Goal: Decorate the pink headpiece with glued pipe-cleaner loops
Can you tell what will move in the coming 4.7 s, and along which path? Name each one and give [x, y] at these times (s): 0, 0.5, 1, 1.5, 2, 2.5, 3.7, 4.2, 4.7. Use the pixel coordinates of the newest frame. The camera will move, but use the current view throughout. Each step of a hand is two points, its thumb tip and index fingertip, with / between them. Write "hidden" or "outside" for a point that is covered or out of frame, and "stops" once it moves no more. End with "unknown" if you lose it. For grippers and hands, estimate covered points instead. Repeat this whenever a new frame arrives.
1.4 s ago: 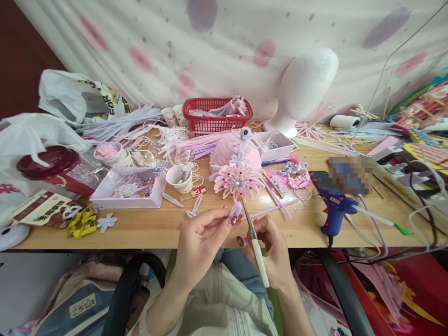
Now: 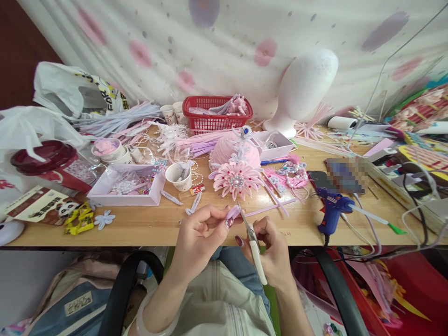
white-handled scissors: [251, 236] [254, 235] [246, 233] [246, 232] [250, 234] [250, 235] [246, 234] [246, 234] [264, 226]
left hand: [232, 218]/[231, 222] [235, 213]/[232, 211] [238, 214]/[237, 208] [238, 214]/[237, 209] [238, 216]/[235, 212] [236, 219]/[233, 214] [239, 217]/[237, 210] [237, 217]/[235, 212] [235, 213]/[234, 213]
right hand: [237, 238]/[253, 240] [235, 236]/[252, 237] [237, 236]/[250, 238] [235, 235]/[251, 238] [235, 234]/[251, 237] [235, 237]/[253, 241] [238, 236]/[251, 239] [239, 238]/[254, 240] [244, 230]/[259, 228]

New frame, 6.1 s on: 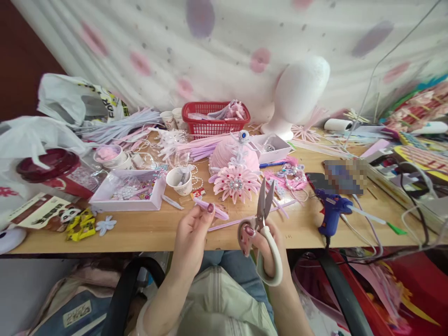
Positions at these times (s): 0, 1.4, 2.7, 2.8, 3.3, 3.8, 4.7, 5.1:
white-handled scissors: [261, 224] [241, 241] [247, 244] stops
pink pipe-cleaner loop: [212, 209] [207, 201] [211, 202] [212, 202] stops
left hand: [216, 205]/[219, 209] [211, 196]/[211, 197] [217, 198]/[215, 204] [217, 198]/[215, 203] [219, 199]/[215, 205] [221, 199]/[220, 203] [222, 201]/[218, 204] [222, 203]/[219, 205]
right hand: [239, 227]/[249, 230] [221, 248]/[228, 246] [227, 247]/[240, 253] [228, 248]/[240, 253] [230, 247]/[238, 240] [229, 246]/[236, 240] [230, 247]/[238, 240] [231, 248]/[239, 244]

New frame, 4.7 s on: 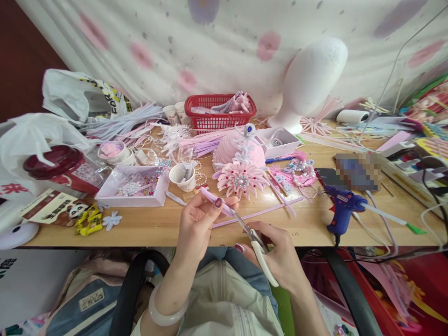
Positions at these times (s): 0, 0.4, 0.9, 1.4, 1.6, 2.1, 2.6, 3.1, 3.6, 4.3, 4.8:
white-handled scissors: [253, 237] [253, 238] [253, 238] [262, 225] [275, 227] [282, 216] [280, 223] [264, 227] [265, 227] [263, 226] [290, 233]
pink pipe-cleaner loop: [217, 202] [217, 202] [218, 202] [203, 195] [212, 205] [243, 223] [244, 215] [254, 212] [253, 214] [251, 215] [219, 199]
left hand: [225, 199]/[222, 201] [226, 201]/[223, 202] [226, 201]/[222, 203] [212, 192]/[200, 194] [216, 201]/[200, 209] [247, 228]/[226, 228] [243, 222]/[241, 214] [254, 213]/[254, 218] [251, 214]/[255, 221] [250, 214]/[252, 221] [215, 201]/[221, 204]
right hand: [234, 245]/[242, 237] [235, 246]/[244, 241] [235, 242]/[242, 241] [255, 230]/[257, 218] [258, 231]/[263, 220] [248, 214]/[258, 203] [258, 218]/[263, 210] [254, 223]/[254, 214] [258, 221]/[257, 215] [257, 219]/[254, 218] [286, 228]/[288, 208]

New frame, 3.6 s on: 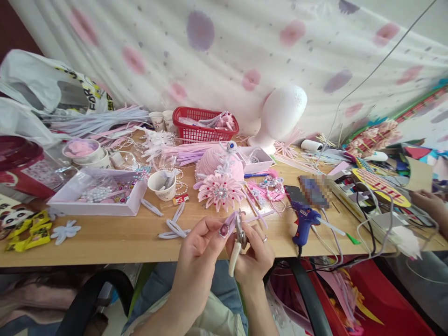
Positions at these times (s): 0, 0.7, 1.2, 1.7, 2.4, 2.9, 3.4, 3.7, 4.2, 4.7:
white-handled scissors: [239, 238] [238, 237] [261, 242] [270, 229] [256, 238] [212, 248] stops
pink pipe-cleaner loop: [230, 224] [227, 225] [199, 209] [221, 226] [206, 222] [184, 201] stops
left hand: [228, 225]/[231, 231] [227, 225]/[228, 231] [195, 211]/[200, 214] [220, 224]/[217, 226] [209, 218]/[207, 218] [186, 194]/[186, 203] [186, 192]/[186, 202] [188, 194]/[188, 204] [190, 194]/[189, 204] [192, 195]/[186, 206]
right hand: [234, 232]/[234, 226] [233, 230]/[231, 229] [258, 239]/[260, 219] [246, 228]/[247, 222] [235, 237]/[230, 236] [193, 261]/[198, 255] [191, 259]/[201, 262] [193, 260]/[203, 262] [194, 257]/[206, 263] [195, 264]/[202, 260]

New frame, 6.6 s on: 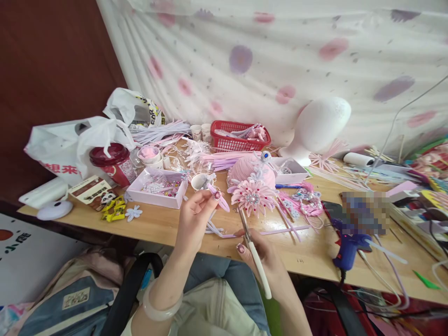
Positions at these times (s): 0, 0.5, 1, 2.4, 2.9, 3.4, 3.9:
white-handled scissors: [249, 240] [247, 231] [252, 219] [252, 219] [252, 219] [246, 223] [266, 226]
pink pipe-cleaner loop: [219, 199] [217, 201] [242, 217] [243, 221] [245, 228] [192, 219] [179, 219]
left hand: [224, 194]/[219, 196] [215, 202]/[204, 205] [237, 218]/[232, 211] [232, 213]/[237, 219] [231, 219]/[234, 226] [183, 212]/[183, 214] [228, 231]/[228, 232]
right hand: [235, 246]/[235, 240] [257, 239]/[242, 222] [237, 235]/[230, 225] [255, 222]/[254, 231] [258, 229]/[255, 235] [261, 238]/[252, 233] [284, 248]/[278, 244]

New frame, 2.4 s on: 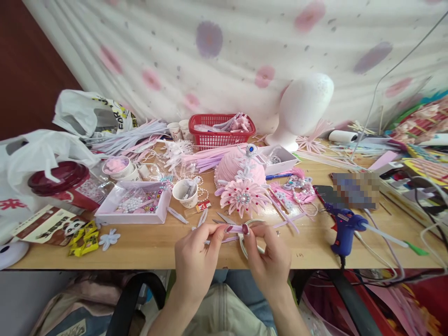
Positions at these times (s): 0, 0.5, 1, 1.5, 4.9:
white-handled scissors: [239, 227] [239, 227] [239, 226] [261, 228] [271, 237]
pink pipe-cleaner loop: [234, 229] [238, 235] [181, 230] [167, 234] [167, 234]
long pink pipe cleaner: [280, 225] [280, 225] [280, 225] [280, 225] [219, 233]
left hand: [220, 223]/[226, 229] [220, 229]/[224, 236] [167, 227]/[169, 229] [221, 237]/[221, 239] [138, 249]/[161, 245]
right hand: [248, 228]/[247, 239] [251, 236]/[249, 244] [257, 239]/[247, 236] [282, 250]/[276, 245] unknown

